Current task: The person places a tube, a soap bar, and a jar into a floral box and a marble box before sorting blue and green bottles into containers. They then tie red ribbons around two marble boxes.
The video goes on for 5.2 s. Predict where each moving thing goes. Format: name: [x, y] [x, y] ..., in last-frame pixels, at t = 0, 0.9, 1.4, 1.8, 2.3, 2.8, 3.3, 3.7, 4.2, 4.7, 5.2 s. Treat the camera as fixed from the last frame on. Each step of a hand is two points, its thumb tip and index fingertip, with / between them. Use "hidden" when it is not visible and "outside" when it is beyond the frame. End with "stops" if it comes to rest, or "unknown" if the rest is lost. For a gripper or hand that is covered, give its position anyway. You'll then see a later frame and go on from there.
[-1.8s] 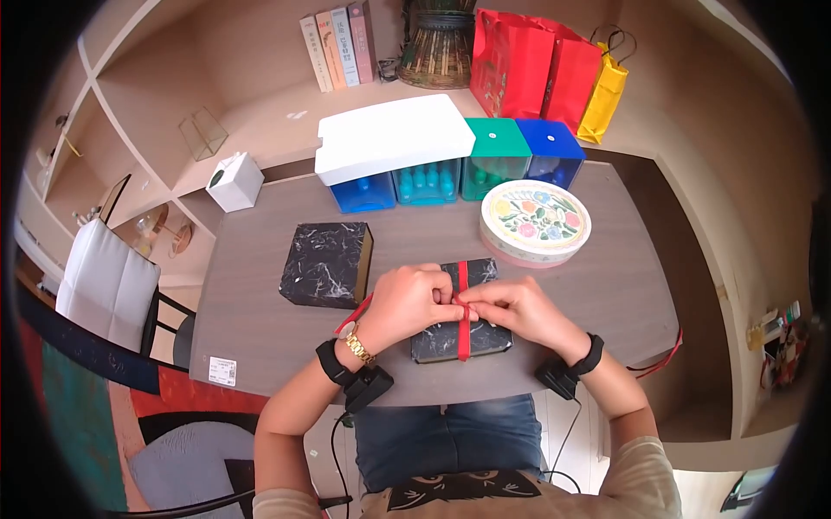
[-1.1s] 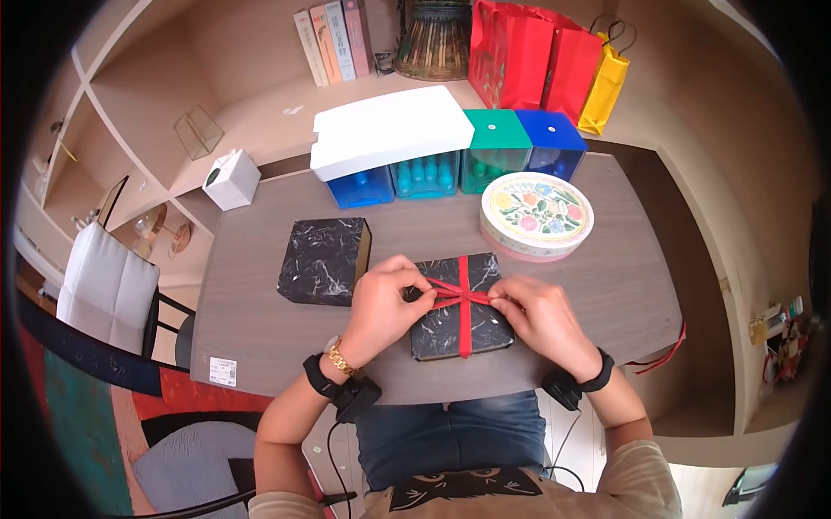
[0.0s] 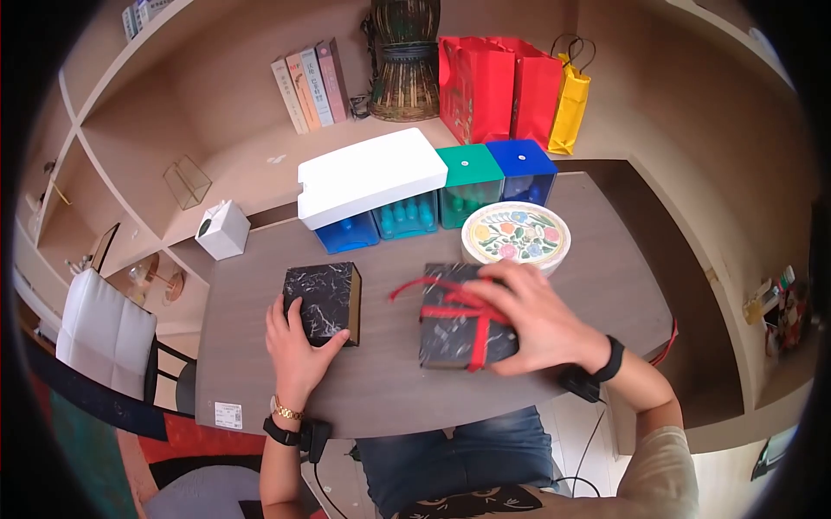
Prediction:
black marble gift box: [467, 317] [530, 229] stops
black marble gift box: [322, 304] [405, 321] [416, 331] [418, 331] [427, 333] stops
red ribbon: [480, 308] [544, 212] stops
red ribbon: [669, 346] [669, 346] [669, 346] [669, 346] [669, 346] [669, 346] [656, 336] [466, 389] [433, 406] [427, 361] [442, 443]
left hand: [344, 335]/[296, 301] [403, 370]/[372, 338] [389, 367]/[365, 345] [406, 371]/[369, 313] [404, 371]/[368, 312] [374, 387]/[347, 335] [341, 383]/[330, 353] [492, 463]/[509, 427] [314, 442]/[313, 437] [307, 392]/[307, 388] [392, 459]/[391, 450]
right hand: [498, 360]/[474, 284] [459, 369]/[458, 315] [467, 354]/[475, 322] [464, 359]/[463, 311] [473, 360]/[476, 296] [666, 313]/[687, 297] [672, 306]/[671, 308] [513, 485]/[507, 477] [616, 331]/[616, 333] [613, 301]/[613, 278] [494, 440]/[490, 429]

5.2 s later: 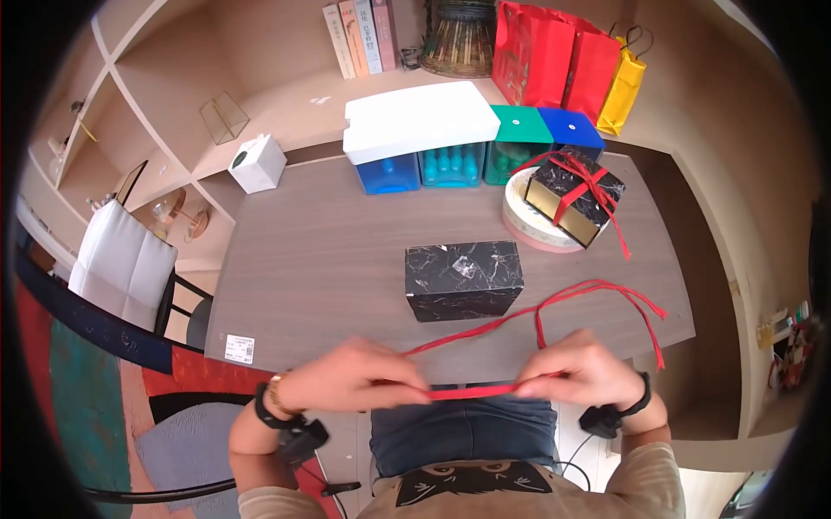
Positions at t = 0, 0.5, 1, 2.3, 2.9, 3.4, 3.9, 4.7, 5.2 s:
red ribbon: [473, 391] [417, 311] [425, 334] [475, 217] [462, 243] [464, 252] [466, 260] [468, 265] [460, 276]
left hand: [413, 405]/[413, 396] [233, 283]/[233, 297] [300, 207]/[298, 213] [471, 206]/[462, 216] [402, 182]/[405, 189] [348, 195]/[355, 198] [302, 240]/[306, 233] [447, 316]/[460, 242] [420, 337]/[433, 260]
right hand: [520, 397]/[518, 385] [572, 304]/[578, 309] [546, 274]/[537, 261] [468, 162]/[455, 179] [510, 362]/[512, 349] [499, 446]/[484, 438] [515, 382]/[512, 366] [488, 364]/[497, 340] [480, 358]/[494, 324]

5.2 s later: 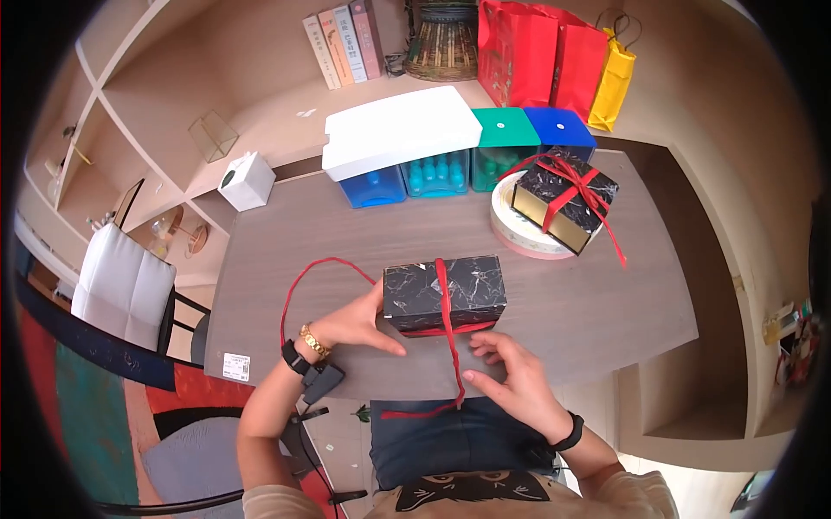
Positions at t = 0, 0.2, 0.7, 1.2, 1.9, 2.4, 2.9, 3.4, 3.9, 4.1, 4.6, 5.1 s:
black marble gift box: [444, 295] [443, 294] [452, 276] [442, 270] [415, 284] [415, 284] [406, 295] [357, 351] [336, 371] [355, 364] [365, 341] [352, 346]
red ribbon: [444, 292] [442, 296] [478, 295] [445, 267] [424, 263] [409, 271] [376, 295] [357, 332] [344, 347] [357, 339] [368, 319] [358, 329]
left hand: [405, 355]/[417, 275] [418, 350]/[423, 291] [428, 320]/[421, 279] [403, 294]/[429, 295] [429, 328]/[410, 322] [408, 160]/[405, 156] [323, 172]/[324, 171] [320, 183]/[330, 165] [337, 75]/[365, 70] [315, 99]/[391, 123] [346, 197]/[377, 160] [336, 258]/[361, 228]
right hand: [465, 375]/[479, 340] [449, 378]/[463, 340] [454, 351]/[478, 290] [450, 314]/[457, 280] [438, 281]/[447, 274] [400, 209]/[404, 226] [347, 199]/[383, 220] [366, 108]/[356, 126] [325, 159]/[326, 205] [332, 151]/[339, 197] [378, 185]/[374, 185] [382, 303]/[354, 281]

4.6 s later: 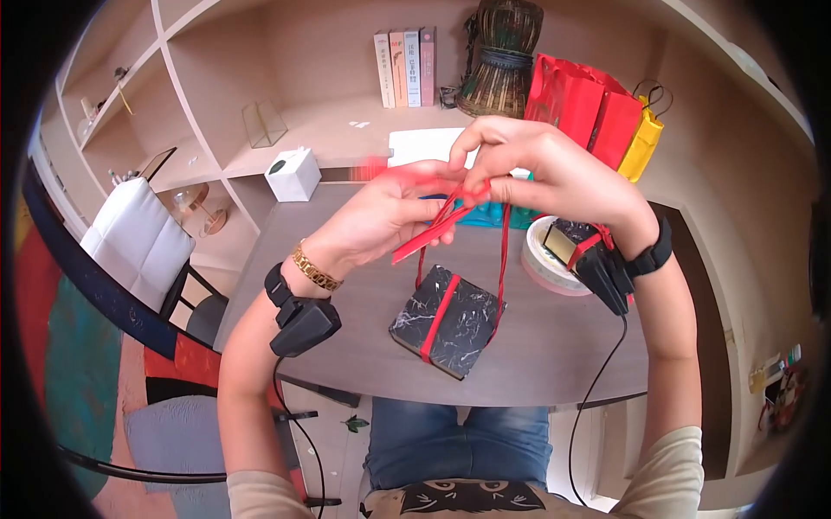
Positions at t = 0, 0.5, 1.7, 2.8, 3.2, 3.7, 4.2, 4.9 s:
black marble gift box: [447, 322] [447, 320] [468, 319] [472, 329] stops
red ribbon: [443, 308] [443, 310] [461, 318] [464, 329] stops
left hand: [448, 202]/[469, 179] [434, 249]/[454, 230] [417, 344]/[420, 308] [404, 313]/[404, 315] [452, 309]/[433, 306] [471, 329]/[451, 323] [434, 326]/[427, 324] [428, 386]/[429, 296]
right hand: [486, 197]/[481, 197] [477, 288]/[465, 264] [496, 350]/[510, 318] [531, 327]/[530, 325] [513, 340]/[491, 334] [475, 331]/[470, 320] [507, 331]/[511, 329] [498, 375]/[482, 296]

